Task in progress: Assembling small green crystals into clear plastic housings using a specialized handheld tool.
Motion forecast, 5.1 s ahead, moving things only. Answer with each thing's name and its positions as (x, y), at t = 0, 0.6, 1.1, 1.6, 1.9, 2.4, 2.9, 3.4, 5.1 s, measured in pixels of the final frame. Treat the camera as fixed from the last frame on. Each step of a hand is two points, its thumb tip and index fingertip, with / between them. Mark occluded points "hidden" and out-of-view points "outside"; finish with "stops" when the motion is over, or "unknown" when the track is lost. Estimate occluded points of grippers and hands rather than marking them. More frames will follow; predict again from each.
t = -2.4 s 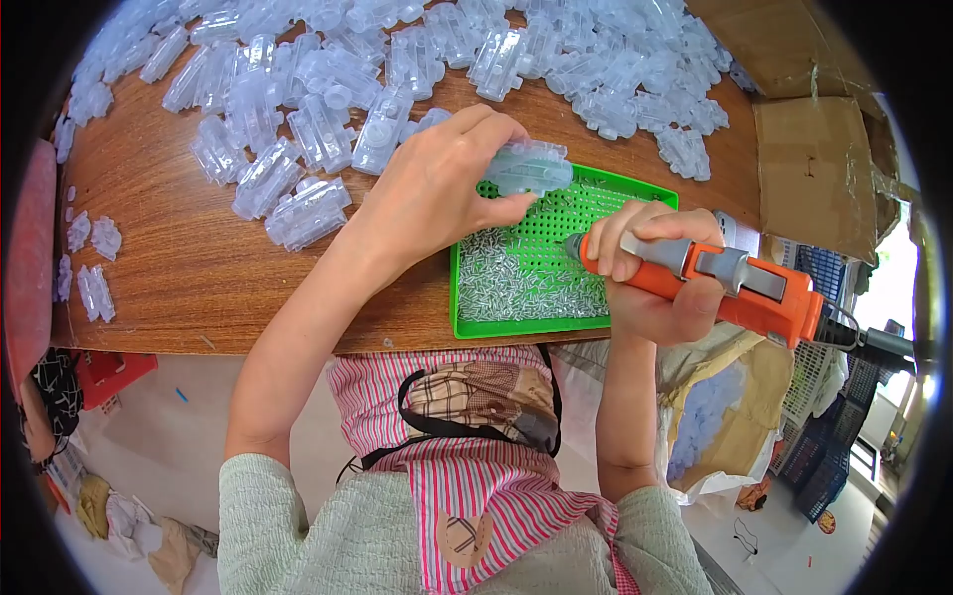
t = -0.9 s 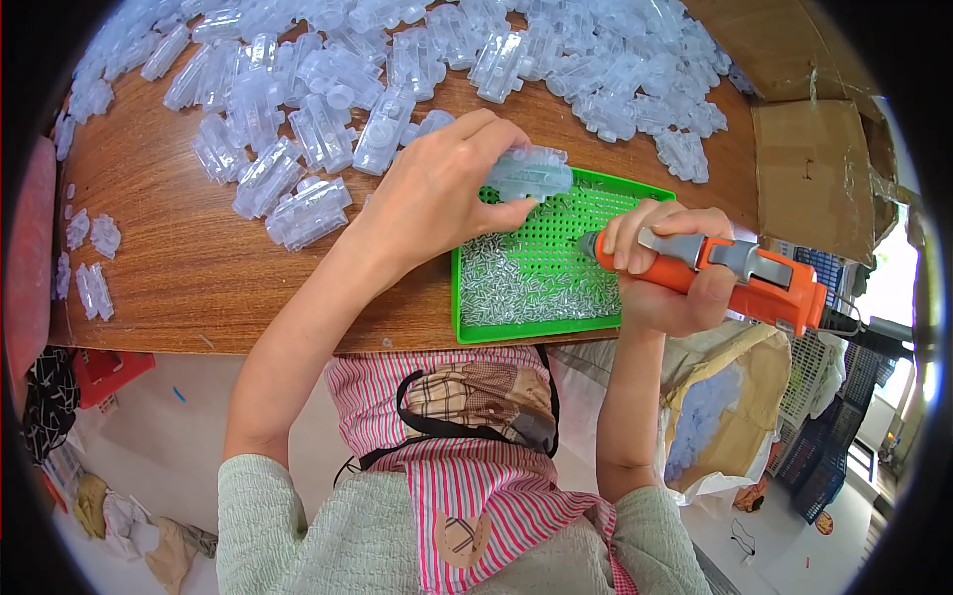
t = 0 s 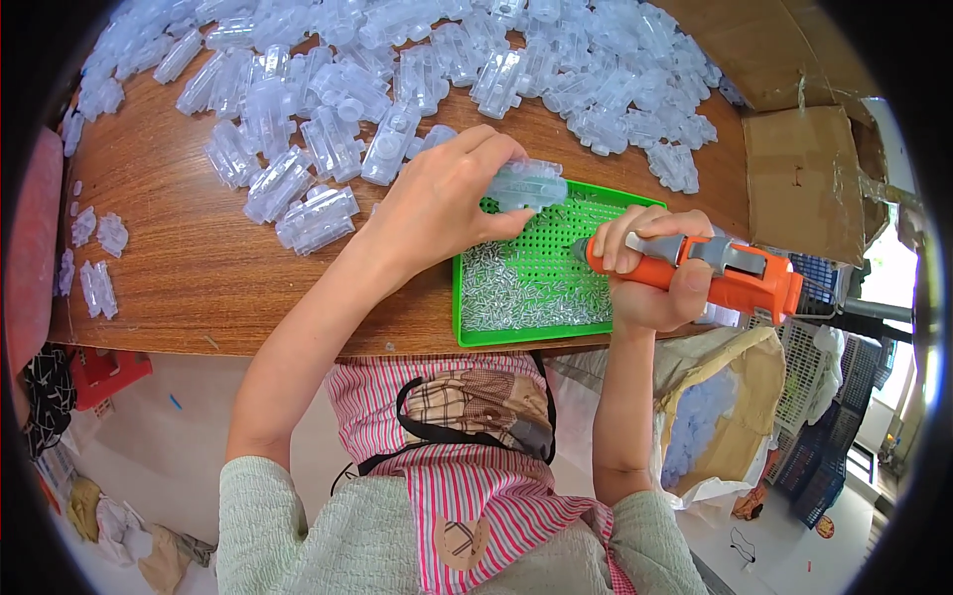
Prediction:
orange electric screwdriver: (700, 269) (710, 254) (666, 257) (764, 276) (745, 267) (721, 264) (709, 243) (752, 289) (700, 247)
clear plastic housing: hidden (518, 188) (510, 192) (394, 226) (252, 301) (236, 294) stops
clear plastic housing: hidden hidden hidden hidden (392, 244) (385, 237) (534, 186) (526, 188) hidden
right hand: (702, 273)/(648, 221) (781, 352)/(660, 165) (626, 298)/(557, 167) (838, 338)/(772, 222) (784, 281)/(712, 207) (726, 262)/(663, 211) (703, 229)/(649, 191) (807, 392)/(753, 235) (705, 242)/(641, 196)

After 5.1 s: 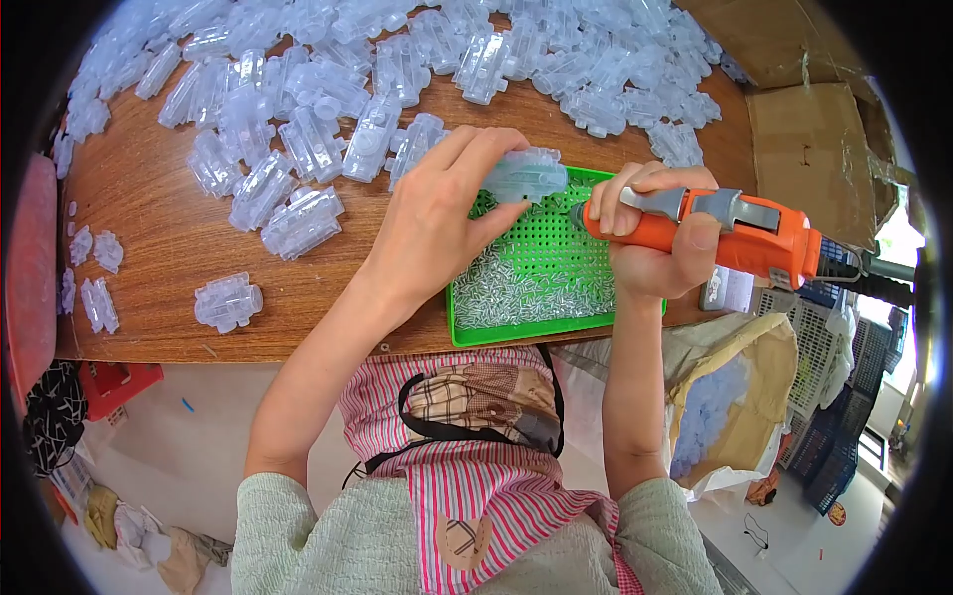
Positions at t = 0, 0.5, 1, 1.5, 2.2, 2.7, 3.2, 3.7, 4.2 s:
orange electric screwdriver: (707, 234) (734, 257) (702, 281) (717, 218) (723, 224) (745, 234) (751, 233) (710, 194) (762, 280)
right hand: (712, 229)/(641, 179) (787, 328)/(686, 178) (689, 323)/(607, 166) (730, 207)/(661, 166) (753, 222)/(672, 165) (788, 268)/(696, 152) (817, 279)/(709, 150) (714, 179)/(649, 147) (837, 405)/(774, 224)

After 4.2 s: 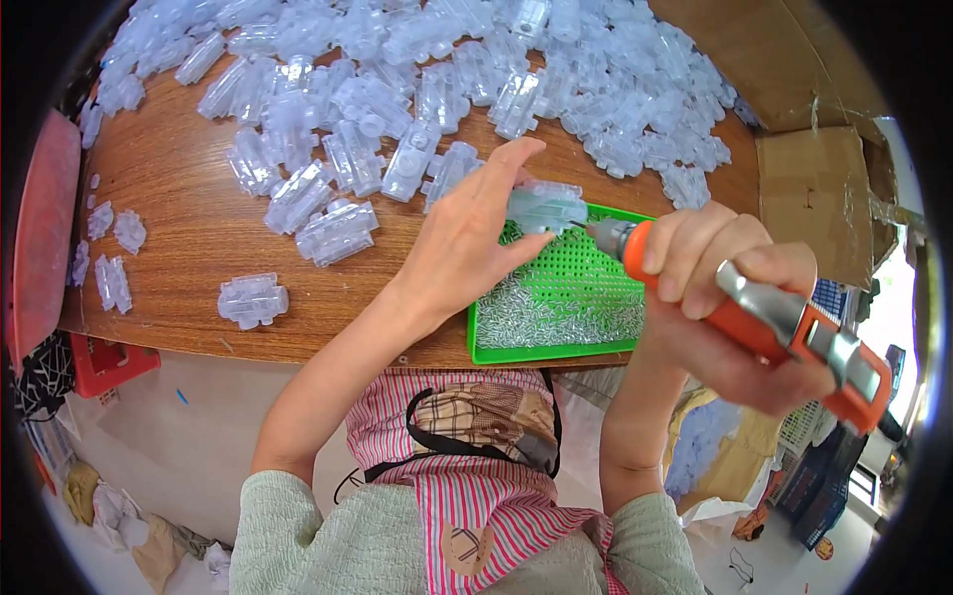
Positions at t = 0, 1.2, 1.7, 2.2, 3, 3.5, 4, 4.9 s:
orange electric screwdriver: (752, 312) (779, 287) (760, 283) (732, 255) (716, 254) (768, 301) (783, 342) (790, 345)
clear plastic housing: (545, 207) (428, 273) (354, 278) stops
clear plastic housing: (337, 234) (337, 234) (335, 220) (413, 197) (555, 235) (569, 279) (555, 221) (527, 202)
left hand: (540, 234)/(537, 144) (423, 308)/(417, 250) (316, 250)/(316, 211) (358, 207)/(383, 175) (521, 206)/(545, 196) (524, 288)/(585, 257) (535, 248)/(556, 202) (515, 239)/(559, 135)
right hand: (817, 420)/(763, 267) (833, 328)/(772, 229) (774, 285)/(716, 223) (723, 241)/(676, 209) (699, 238)/(666, 211) (787, 306)/(730, 240) (813, 419)/(784, 298) (816, 452)/(810, 312)

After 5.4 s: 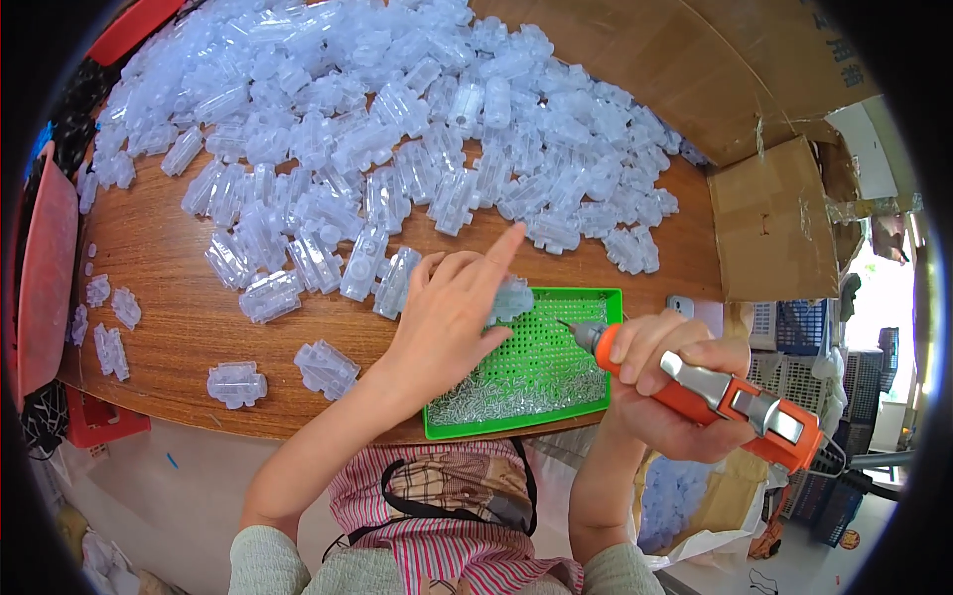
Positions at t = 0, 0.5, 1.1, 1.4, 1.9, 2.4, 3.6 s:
orange electric screwdriver: (707, 393) (649, 348) (620, 343) (670, 330) (652, 319) (685, 364) (650, 317)
left hand: (499, 326)/(520, 224) (489, 319)/(483, 209) (494, 319)/(497, 238) (491, 320)/(491, 239) stops
right hand: (742, 466)/(700, 352) (710, 393)/(612, 294) (623, 381)/(554, 264) (701, 335)/(629, 281) (648, 312)/(607, 282) (750, 426)/(675, 320) (657, 307)/(607, 280)

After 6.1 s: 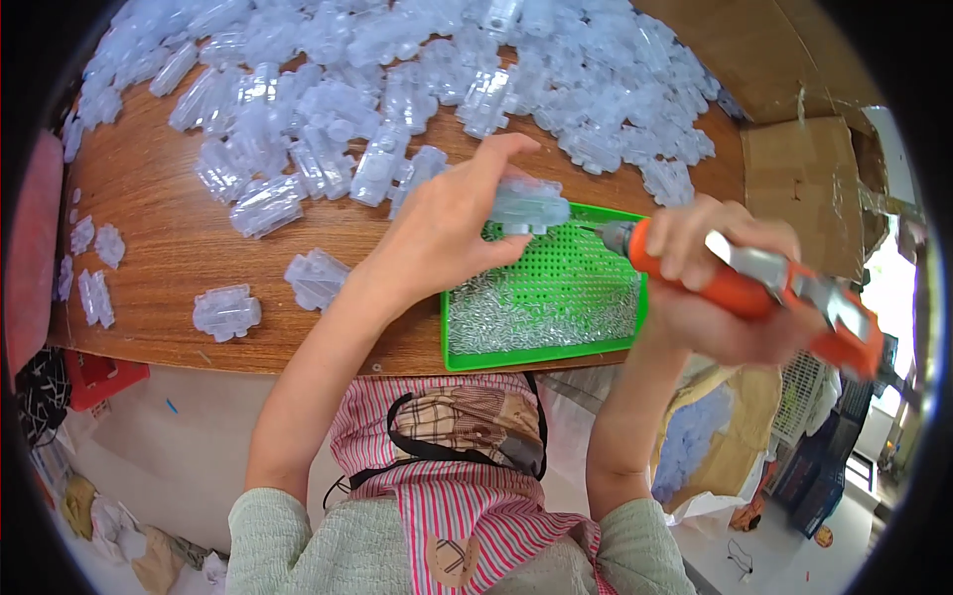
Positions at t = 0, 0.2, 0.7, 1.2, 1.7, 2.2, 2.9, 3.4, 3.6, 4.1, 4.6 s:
orange electric screwdriver: (752, 292) (721, 303) (657, 248) (796, 261) (726, 192) (726, 192) (726, 192) (723, 186) (726, 180) (762, 238) (753, 269)
clear plastic housing: (226, 312) (226, 312) (226, 312) (226, 312) (227, 326) (356, 311) hidden hidden hidden hidden hidden
clear plastic housing: (317, 280) (317, 280) (317, 280) (317, 280) (317, 280) (466, 319) hidden hidden hidden hidden hidden
clear plastic housing: (527, 207) (521, 204) (521, 209) (493, 210) (198, 286) (332, 257) hidden hidden hidden hidden hidden
clear plastic housing: (418, 178) (418, 178) (418, 178) (418, 178) (418, 178) (418, 178) (418, 178) (418, 178) (418, 178) (416, 186) (503, 205)
left hand: (515, 235)/(526, 145) (517, 234)/(523, 148) (531, 233)/(536, 153) (474, 246)/(505, 172) (260, 338)/(223, 273) (383, 342)/(302, 187) outside unknown
right hand: (802, 330)/(726, 221) (788, 411)/(696, 217) (714, 326)/(593, 183) (871, 302)/(791, 159) (532, 334)/(589, 306) (440, 359)/(512, 283) (726, 540)/(740, 544) (682, 240)/(716, 109) (647, 207)/(661, 82) (716, 199)/(718, 166) (722, 246)/(706, 206)

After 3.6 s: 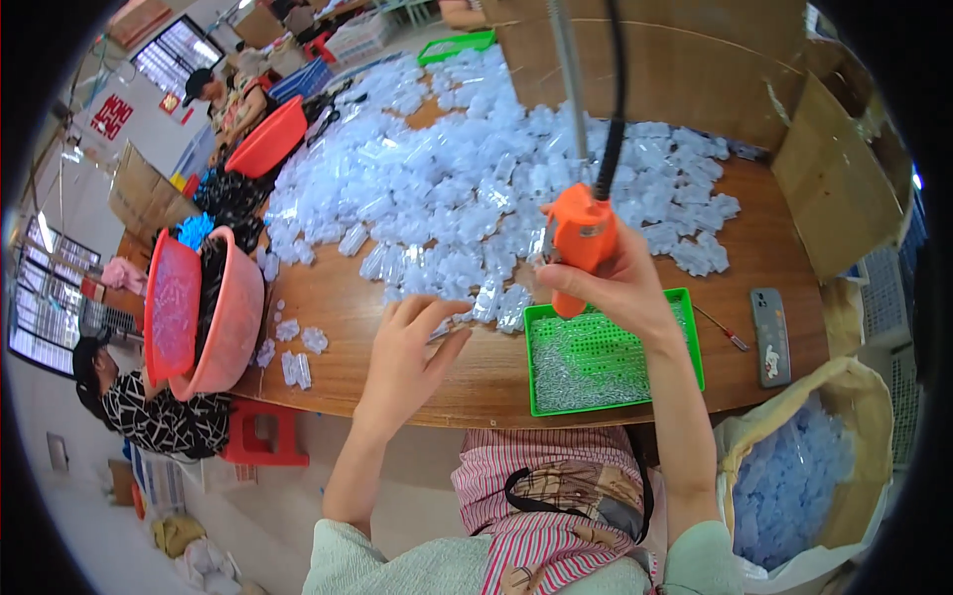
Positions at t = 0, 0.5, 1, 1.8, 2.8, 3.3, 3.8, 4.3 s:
orange electric screwdriver: (578, 245) (649, 256) (668, 278) (674, 292) (661, 310) (619, 290) (605, 289) (643, 327)
clear plastic housing: (512, 308) (514, 311) (555, 310) (568, 315) (572, 314) stops
left hand: (457, 335)/(463, 308) (490, 329)/(523, 282) (569, 329)/(556, 288) (578, 337)/(554, 261) (579, 332)/(563, 273) stops
right hand: (541, 276)/(547, 221) (605, 254)/(621, 234) (632, 276)/(640, 260) (673, 283)/(645, 280) (698, 335)/(633, 294) (692, 346)/(576, 254) (664, 338)/(565, 262) (687, 357)/(614, 313)

